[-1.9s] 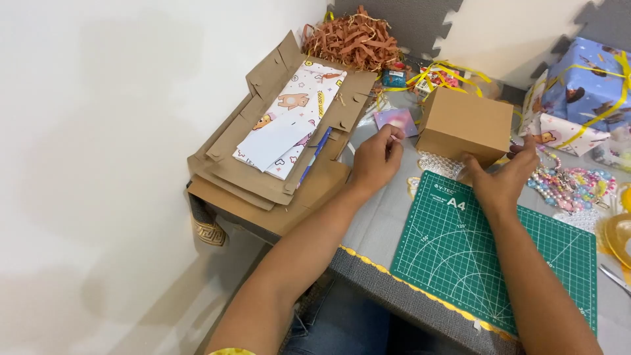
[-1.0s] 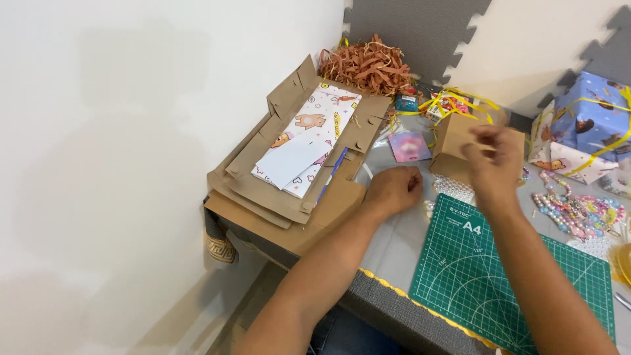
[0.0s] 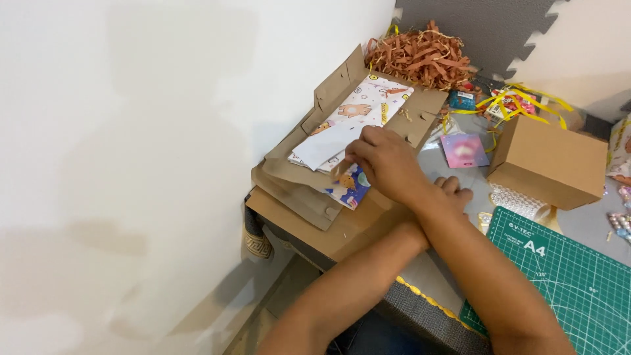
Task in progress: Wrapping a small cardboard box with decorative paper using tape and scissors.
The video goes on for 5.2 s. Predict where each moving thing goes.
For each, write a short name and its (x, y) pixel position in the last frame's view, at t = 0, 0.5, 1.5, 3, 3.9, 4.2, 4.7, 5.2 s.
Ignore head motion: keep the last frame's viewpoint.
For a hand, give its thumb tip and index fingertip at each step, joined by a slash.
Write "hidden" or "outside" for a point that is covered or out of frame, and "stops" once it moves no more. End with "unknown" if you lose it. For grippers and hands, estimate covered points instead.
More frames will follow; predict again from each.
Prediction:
blue patterned wrapping paper: (351, 187) (351, 187) (367, 147) (560, 302) (594, 351) outside outside outside
flat die-cut cardboard sheet: (350, 126) (371, 110) (363, 98) (357, 138) stops
folded white cartoon wrapping paper: (350, 122) (368, 106) (354, 91) (352, 136) stops
left hand: (474, 216)/(460, 200) (329, 156)/(340, 108) (315, 140)/(323, 136) (503, 308)/(519, 276) (500, 296)/(529, 313) (460, 289)/(499, 314) (391, 207)/(414, 212) outside
right hand: (352, 155)/(353, 157) (363, 140)/(362, 143) (380, 150)/(380, 155) (624, 332)/(592, 296) outside/(600, 322) (609, 354)/(623, 324) outside outside

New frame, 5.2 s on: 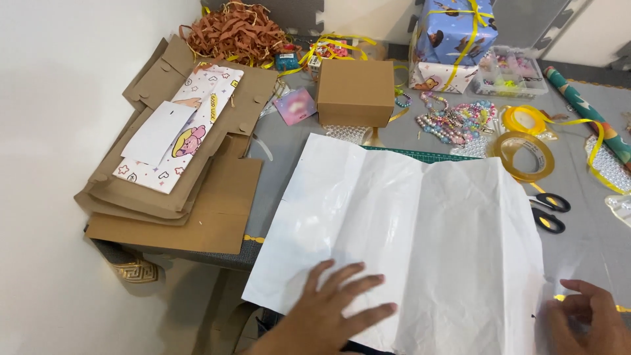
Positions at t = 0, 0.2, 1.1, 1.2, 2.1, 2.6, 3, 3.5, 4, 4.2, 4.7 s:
small brown cardboard box: (356, 93) (356, 93) (348, 97) (345, 95) (484, 197) (414, 202) (409, 190) (396, 183) (375, 156) (387, 187) (385, 212)
blue patterned wrapping paper: (399, 242) (397, 245) (347, 227) (345, 223) (385, 192) (361, 183) (357, 177) (358, 185) (371, 193) (388, 212) (385, 227)
left hand: outside/(396, 305) (406, 337)/(438, 311) (348, 330)/(349, 310) (348, 328)/(348, 310) (310, 168)/(334, 174) (327, 212)/(333, 201) (366, 304)/(360, 233) (348, 299)/(365, 250) (320, 275)/(343, 277) (358, 308)/(356, 310) (283, 329)/(308, 272)
right hand: (549, 304)/(561, 288) (567, 275)/(598, 256) (359, 86)/(382, 95) (357, 84)/(380, 94) (521, 180)/(441, 143) (397, 170)/(375, 149) (392, 274)/(434, 179) (427, 234)/(437, 154) (405, 191)/(395, 127) (429, 218)/(408, 144) (442, 195)/(426, 155)

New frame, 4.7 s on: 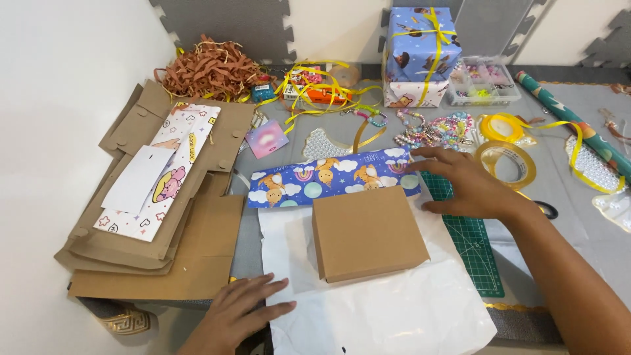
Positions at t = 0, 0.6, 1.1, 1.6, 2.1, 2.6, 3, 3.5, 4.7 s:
small brown cardboard box: (369, 233) (369, 233) (369, 233) (350, 199) (354, 208) (354, 205) (344, 193) (337, 185) hidden
blue patterned wrapping paper: (367, 251) (357, 218) (347, 216) (352, 220) (356, 222) (355, 217) (352, 200) stops
left hand: outside/(293, 305) outside/(310, 310) (277, 340)/(302, 289) (276, 317)/(305, 310) (299, 321)/(306, 327) (279, 277)/(299, 268) (283, 221)/(283, 215) (277, 214)/(281, 220) (318, 179)/(314, 168)
right hand: (425, 209)/(404, 171) (412, 77)/(416, 75) (431, 253)/(391, 158) (384, 239)/(371, 147) (388, 250)/(373, 165) (396, 246)/(385, 158) (397, 179)/(380, 154) (442, 151)/(421, 145) (388, 158)/(380, 157)

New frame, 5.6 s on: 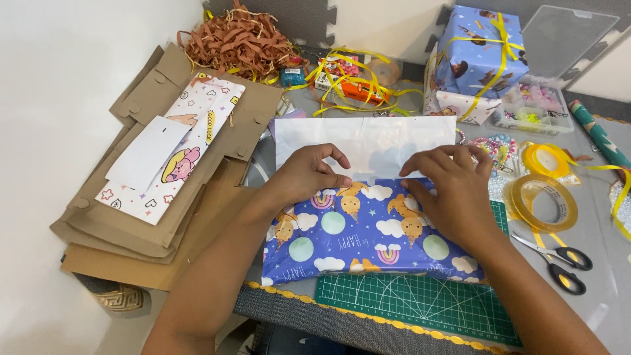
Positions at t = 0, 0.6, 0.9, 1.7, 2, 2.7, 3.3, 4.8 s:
blue patterned wrapping paper: (369, 212) (370, 212) (373, 212) (369, 211) (372, 214) (365, 219) (375, 218) (376, 225)
left hand: (346, 181)/(346, 169) (350, 303)/(318, 223) (358, 292)/(322, 217) (406, 285)/(416, 245) (400, 282)/(417, 244) (401, 295)/(405, 245) (386, 278)/(355, 195) (402, 281)/(375, 188)
right hand: (408, 179)/(406, 175) (392, 204)/(391, 187) (390, 203)/(389, 188) (446, 233)/(449, 212) (463, 221)/(481, 192) (391, 247)/(384, 201) (361, 247)/(375, 190) (401, 163)/(386, 145)

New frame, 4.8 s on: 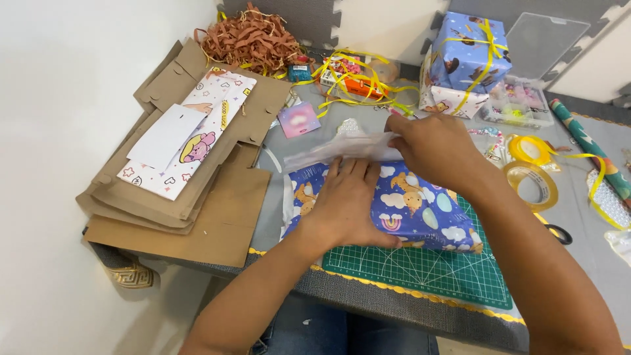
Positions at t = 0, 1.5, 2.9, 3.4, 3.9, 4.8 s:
left hand: (404, 244)/(378, 165) (392, 230)/(373, 182) (301, 172)/(306, 165) (311, 199)/(300, 189) (280, 189)/(275, 162) (410, 252)/(398, 201)
right hand: (402, 141)/(388, 127) (391, 212)/(383, 195) (401, 242)/(382, 211) (400, 242)/(381, 211) (400, 242)/(381, 211) (389, 240)/(390, 211)

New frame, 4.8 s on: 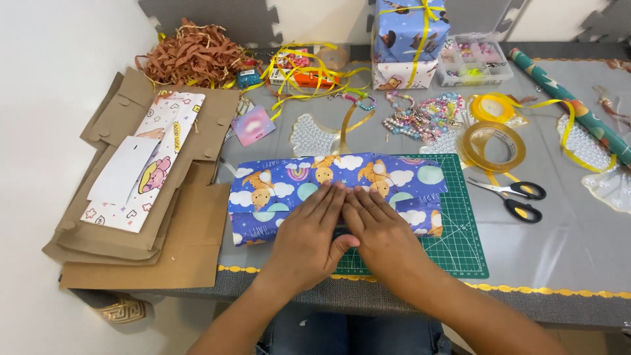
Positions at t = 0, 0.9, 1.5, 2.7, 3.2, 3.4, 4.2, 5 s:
roll of clear yellowish tape: (493, 146) (493, 146) (493, 146) (493, 146) (493, 146) (493, 146) (493, 146) (488, 130)
left hand: (358, 241)/(345, 191) (337, 223)/(346, 202) (336, 224)/(346, 202) (348, 244)/(344, 201) (334, 225)/(332, 182) (334, 223)/(318, 173) (343, 208)/(334, 193) (334, 195)/(343, 185)
right hand: (347, 231)/(341, 201) (411, 184)/(407, 156) (402, 180)/(401, 163) (430, 232)/(421, 213) (438, 186)/(452, 160) (395, 200)/(414, 171) (341, 202)/(337, 170) (484, 149)/(487, 147)

